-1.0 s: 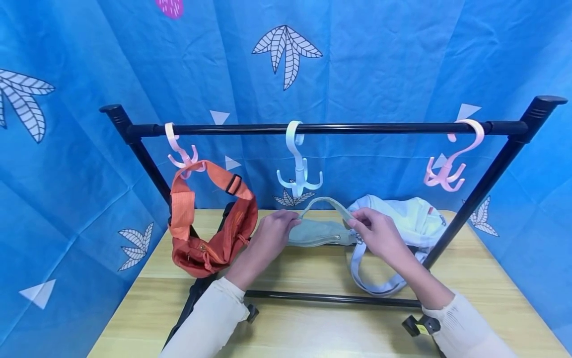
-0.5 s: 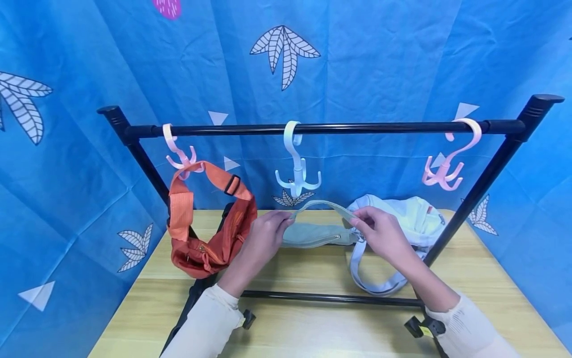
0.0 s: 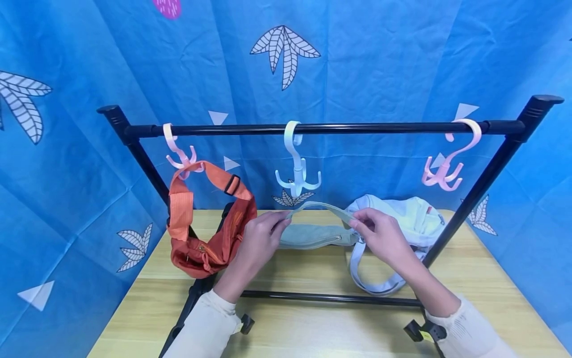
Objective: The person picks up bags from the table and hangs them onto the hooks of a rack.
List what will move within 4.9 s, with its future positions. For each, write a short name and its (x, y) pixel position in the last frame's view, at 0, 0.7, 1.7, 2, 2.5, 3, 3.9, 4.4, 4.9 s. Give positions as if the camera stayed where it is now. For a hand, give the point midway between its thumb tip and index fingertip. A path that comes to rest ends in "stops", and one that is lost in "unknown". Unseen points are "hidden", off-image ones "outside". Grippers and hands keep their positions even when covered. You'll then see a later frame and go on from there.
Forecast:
sage green shoulder bag: (315, 236) (312, 236) (311, 237) (312, 237) (315, 245) (314, 263) (311, 257) (312, 262) (310, 250)
left hand: (287, 217) (282, 217) (278, 215) (281, 215) (280, 213) (275, 210) (267, 199) (265, 196) (265, 193)
right hand: (349, 222) (348, 220) (346, 216) (346, 215) (346, 209) (342, 203) (346, 189) (351, 178) (351, 165)

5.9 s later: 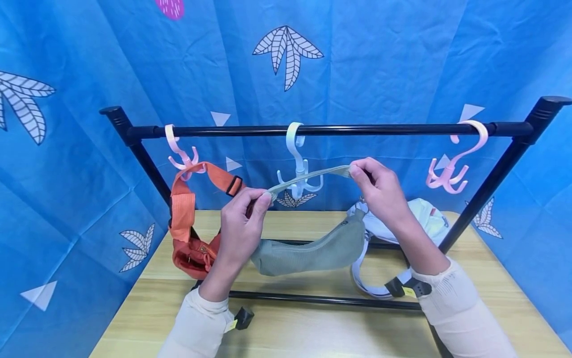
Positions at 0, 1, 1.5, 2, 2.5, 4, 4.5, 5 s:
sage green shoulder bag: (310, 256) (305, 267) (302, 268) (298, 276) (300, 278) stops
left hand: (266, 197) (263, 206) (264, 209) (265, 211) (266, 214) (255, 220) (251, 222) (246, 223)
right hand: (347, 169) (342, 190) (337, 202) (332, 212) (324, 222) (317, 238) (321, 242) (331, 244)

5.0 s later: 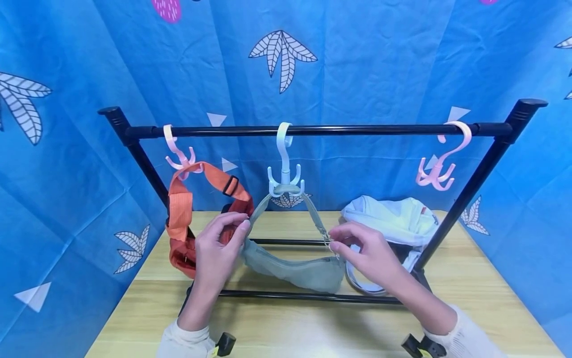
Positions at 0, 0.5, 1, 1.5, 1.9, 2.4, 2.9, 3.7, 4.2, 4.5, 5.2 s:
sage green shoulder bag: (294, 272) (300, 257) stops
left hand: (243, 221) (259, 229) (279, 238) (297, 246) (312, 254) (329, 262) (348, 270) (380, 284) (381, 286) (367, 280) (359, 283)
right hand: (326, 241) (338, 247) (351, 252) (361, 257) (368, 263) (374, 271) (379, 273) (388, 276) stops

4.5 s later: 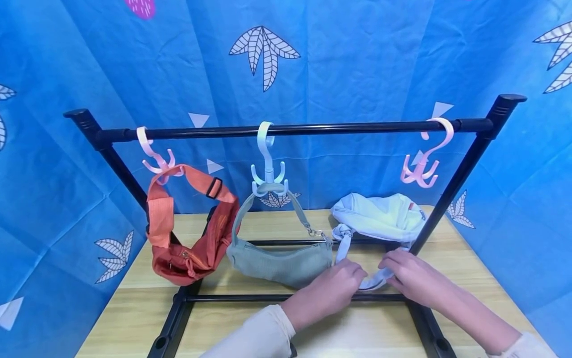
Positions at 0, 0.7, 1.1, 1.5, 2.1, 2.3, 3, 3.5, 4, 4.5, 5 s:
pale blue shoulder bag: (378, 217) (379, 216) (378, 216) (379, 217) (379, 216) (379, 218) (378, 217) (376, 219) (377, 225) (379, 230) (380, 230)
left hand: (356, 279) (349, 282) (348, 281) (347, 285) (352, 280) (357, 276) (366, 261) (369, 247) (372, 237) (373, 228) (373, 219)
right hand: (381, 276) (378, 277) (377, 277) (378, 279) (383, 270) (382, 266) (390, 243) (393, 232) (398, 227) (403, 222) (409, 220)

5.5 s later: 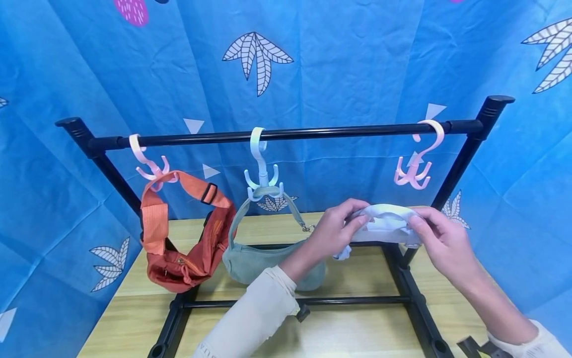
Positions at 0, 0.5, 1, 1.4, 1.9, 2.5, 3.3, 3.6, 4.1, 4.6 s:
pale blue shoulder bag: (378, 229) (376, 229) (374, 228) (372, 226) (373, 226) (376, 221) (375, 216) (375, 216) (374, 218) (374, 222)
left hand: (368, 215) (369, 210) (369, 201) (366, 191) (373, 184) (378, 171) (382, 160) (381, 159) (382, 161) (382, 167)
right hand: (406, 218) (412, 216) (417, 216) (414, 208) (432, 192) (447, 177) (454, 166) (453, 167) (450, 171) (444, 179)

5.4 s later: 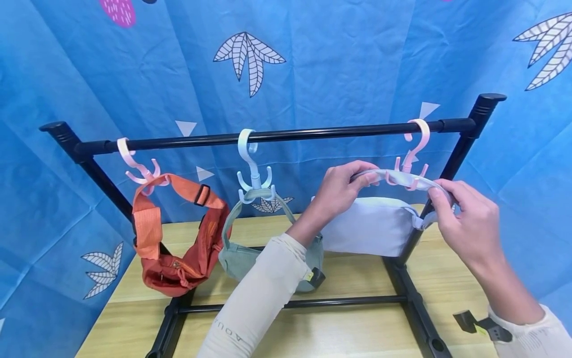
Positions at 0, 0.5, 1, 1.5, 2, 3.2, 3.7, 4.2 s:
left hand: (374, 174) (373, 178) (368, 182) (362, 189) (358, 192) (342, 199) (337, 200) (333, 205)
right hand: (432, 188) (425, 193) (417, 199) (413, 202) (410, 205) stops

